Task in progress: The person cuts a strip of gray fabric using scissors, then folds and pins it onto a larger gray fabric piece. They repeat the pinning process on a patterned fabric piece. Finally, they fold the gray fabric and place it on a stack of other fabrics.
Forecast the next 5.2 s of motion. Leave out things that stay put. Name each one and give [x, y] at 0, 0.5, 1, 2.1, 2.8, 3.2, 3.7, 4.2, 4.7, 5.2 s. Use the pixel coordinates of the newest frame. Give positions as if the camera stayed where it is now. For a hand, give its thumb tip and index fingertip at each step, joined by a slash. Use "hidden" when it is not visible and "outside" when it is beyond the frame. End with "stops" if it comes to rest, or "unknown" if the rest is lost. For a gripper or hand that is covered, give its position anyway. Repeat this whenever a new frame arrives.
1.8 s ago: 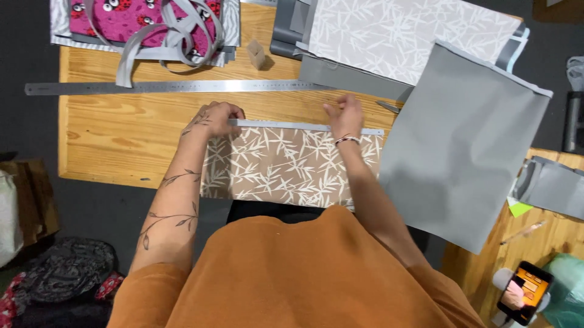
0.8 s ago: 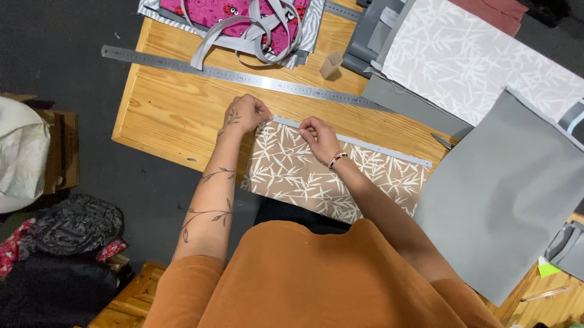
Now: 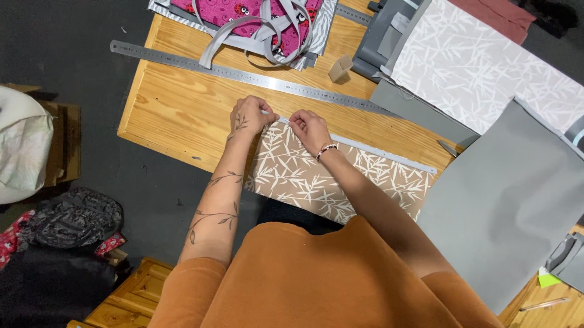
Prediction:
beige bamboo-print fabric with gray zipper edge: [339, 176] [339, 177] [340, 176] [336, 178] [341, 180] [341, 180] [332, 179] [324, 236] outside [351, 323]
large gray fabric panel: [506, 205] [506, 205] [506, 205] [506, 205] [509, 208] [509, 210] [490, 209] stops
left hand: [272, 117]/[270, 114] [273, 118]/[271, 117] [281, 121]/[279, 119] [268, 118]/[263, 111] [314, 148]/[317, 133] [336, 167]/[339, 151] [340, 183]/[340, 172] [342, 324]/[373, 261] outside outside
right hand: [291, 124]/[291, 121] [288, 126]/[289, 123] [287, 123]/[287, 121] [352, 126]/[355, 125] [448, 175]/[466, 177] [446, 156]/[476, 154] [401, 175]/[423, 165] [373, 273]/[379, 262] outside [345, 313]/[353, 315]

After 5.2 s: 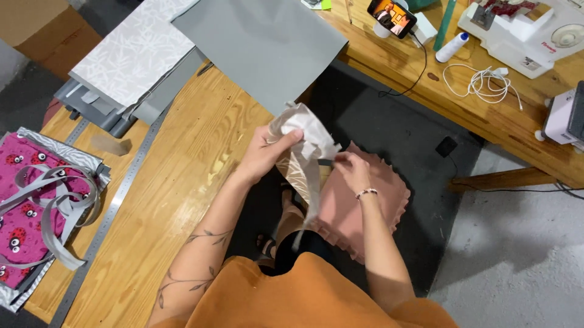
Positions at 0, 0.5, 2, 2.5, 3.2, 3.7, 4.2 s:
beige bamboo-print fabric with gray zipper edge: [304, 155] [272, 160] [267, 11] outside [164, 251] [174, 262] [184, 185]
large gray fabric panel: [263, 46] [263, 46] hidden outside [146, 193] [127, 218] [114, 138]
left hand: [303, 135]/[301, 139] [264, 130]/[261, 140] [192, 11]/[190, 23] outside [45, 287]/[39, 274] outside [55, 234]/[39, 222]
right hand: [332, 163]/[333, 156] [329, 152]/[321, 137] outside outside [247, 152]/[236, 149] [247, 116]/[240, 122] [191, 64]/[181, 63]

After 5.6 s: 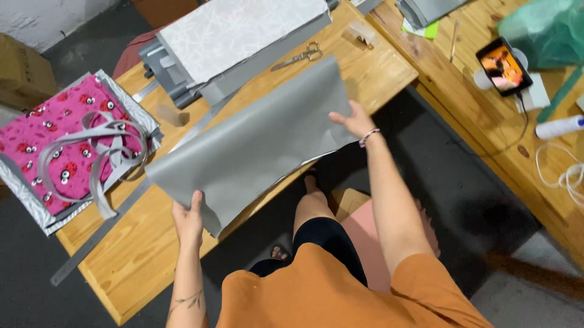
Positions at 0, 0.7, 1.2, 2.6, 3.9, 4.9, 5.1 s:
beige bamboo-print fabric with gray zipper edge: [292, 172] outside outside outside stops
large gray fabric panel: [255, 141] outside outside [247, 18] stops
long steel ruler: [182, 141] [182, 141] [182, 141] [182, 141] [182, 141] [188, 157] [188, 154]
left hand: [198, 192]/[181, 184] [173, 27]/[191, 34] [246, 19]/outside [253, 142]/[247, 132] [187, 177]/[160, 172] [215, 151]/[204, 132] [219, 145]/[207, 128]
right hand: [324, 116]/[334, 105] outside outside [255, 114]/[247, 99] [246, 131]/[241, 110] [253, 129]/[250, 107] [252, 128]/[250, 108]

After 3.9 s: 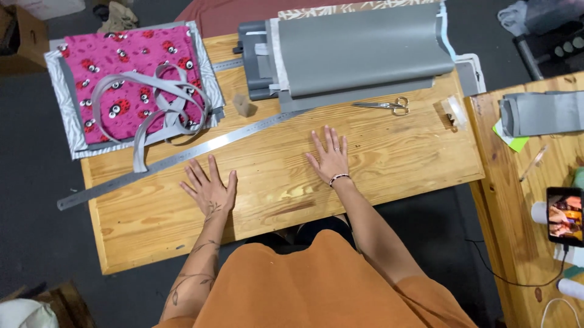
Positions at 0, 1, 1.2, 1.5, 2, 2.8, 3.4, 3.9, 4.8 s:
long steel ruler: [224, 140] [236, 145] [238, 143] [242, 140] [251, 132] stops
small translucent pin box: [242, 106] [242, 106] [242, 106] [242, 106] [263, 111] [365, 143] [336, 161] [313, 169] [301, 180]
translucent pin box lid: [455, 112] [455, 112] [455, 112] [455, 112] [455, 112] [420, 131] [339, 161] [313, 169] [302, 178]
long light gray zipper tape: [155, 108] [155, 108] [155, 108] [155, 108] [155, 108] [155, 108] [155, 108] [155, 108] [189, 127]
left hand: [234, 174]/[211, 156] [271, 161]/[269, 139] [277, 157]/[274, 135] [276, 139]/[270, 127] [275, 109]/[266, 103] [369, 153]/[370, 140] [333, 169]/[335, 154] [264, 157]/[262, 144] [255, 207]/[254, 202]
right hand: [306, 154]/[312, 132] [314, 156]/[322, 135] [314, 156]/[322, 135] [328, 155]/[328, 144] [369, 146]/[366, 141] [415, 142]/[424, 124] [338, 168]/[335, 151] [320, 176]/[314, 163] [222, 172]/[225, 172]

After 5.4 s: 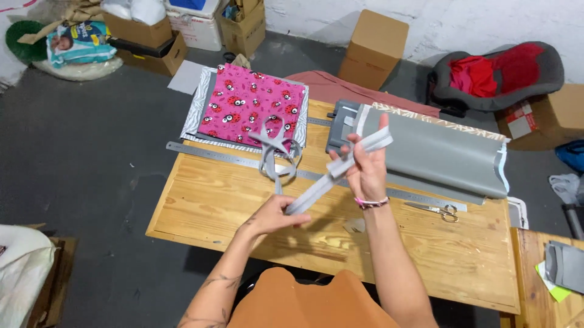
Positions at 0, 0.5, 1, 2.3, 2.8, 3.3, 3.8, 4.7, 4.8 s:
long light gray zipper tape: [306, 187] [276, 193] [301, 195] [294, 190] [326, 177] [350, 147] [300, 180] [319, 178] [319, 179]
left hand: [308, 222]/[300, 225] [280, 170]/[271, 147] [284, 180]/[326, 198] [261, 142]/[271, 145] [310, 182]/[326, 188] [316, 183]/[321, 182] [249, 145]/[292, 140] [311, 179]/[312, 169] [303, 171]/[308, 170]
right hand: [355, 144]/[380, 118] [297, 199]/[271, 217] [334, 166]/[317, 153] [311, 202]/[282, 221] [341, 152]/[313, 137] [366, 130]/[353, 103] [314, 181]/[328, 211] [333, 160]/[310, 166] [334, 158]/[309, 163]

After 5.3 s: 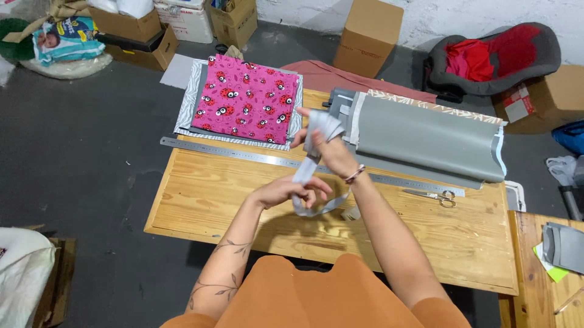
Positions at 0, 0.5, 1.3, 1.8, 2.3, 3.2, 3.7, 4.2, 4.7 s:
long light gray zipper tape: [319, 141] [286, 167] [306, 167] [323, 146] [293, 176] [314, 163] [304, 184] [313, 180] [305, 283]
left hand: [306, 193]/[329, 190] [210, 116]/[262, 109] [289, 175]/[298, 147] [304, 194]/[318, 197] [268, 146]/[293, 142] [305, 188]/[314, 188] [281, 199]/[293, 198] [306, 200]/[294, 170] [306, 277]/[311, 279]
right hand: [315, 129]/[297, 108] [282, 182]/[303, 199] [322, 144]/[286, 162] [339, 121]/[315, 100] [308, 160]/[298, 199] [321, 145]/[298, 136] [284, 223]/[286, 198] [294, 176]/[300, 181] [297, 273]/[311, 269]

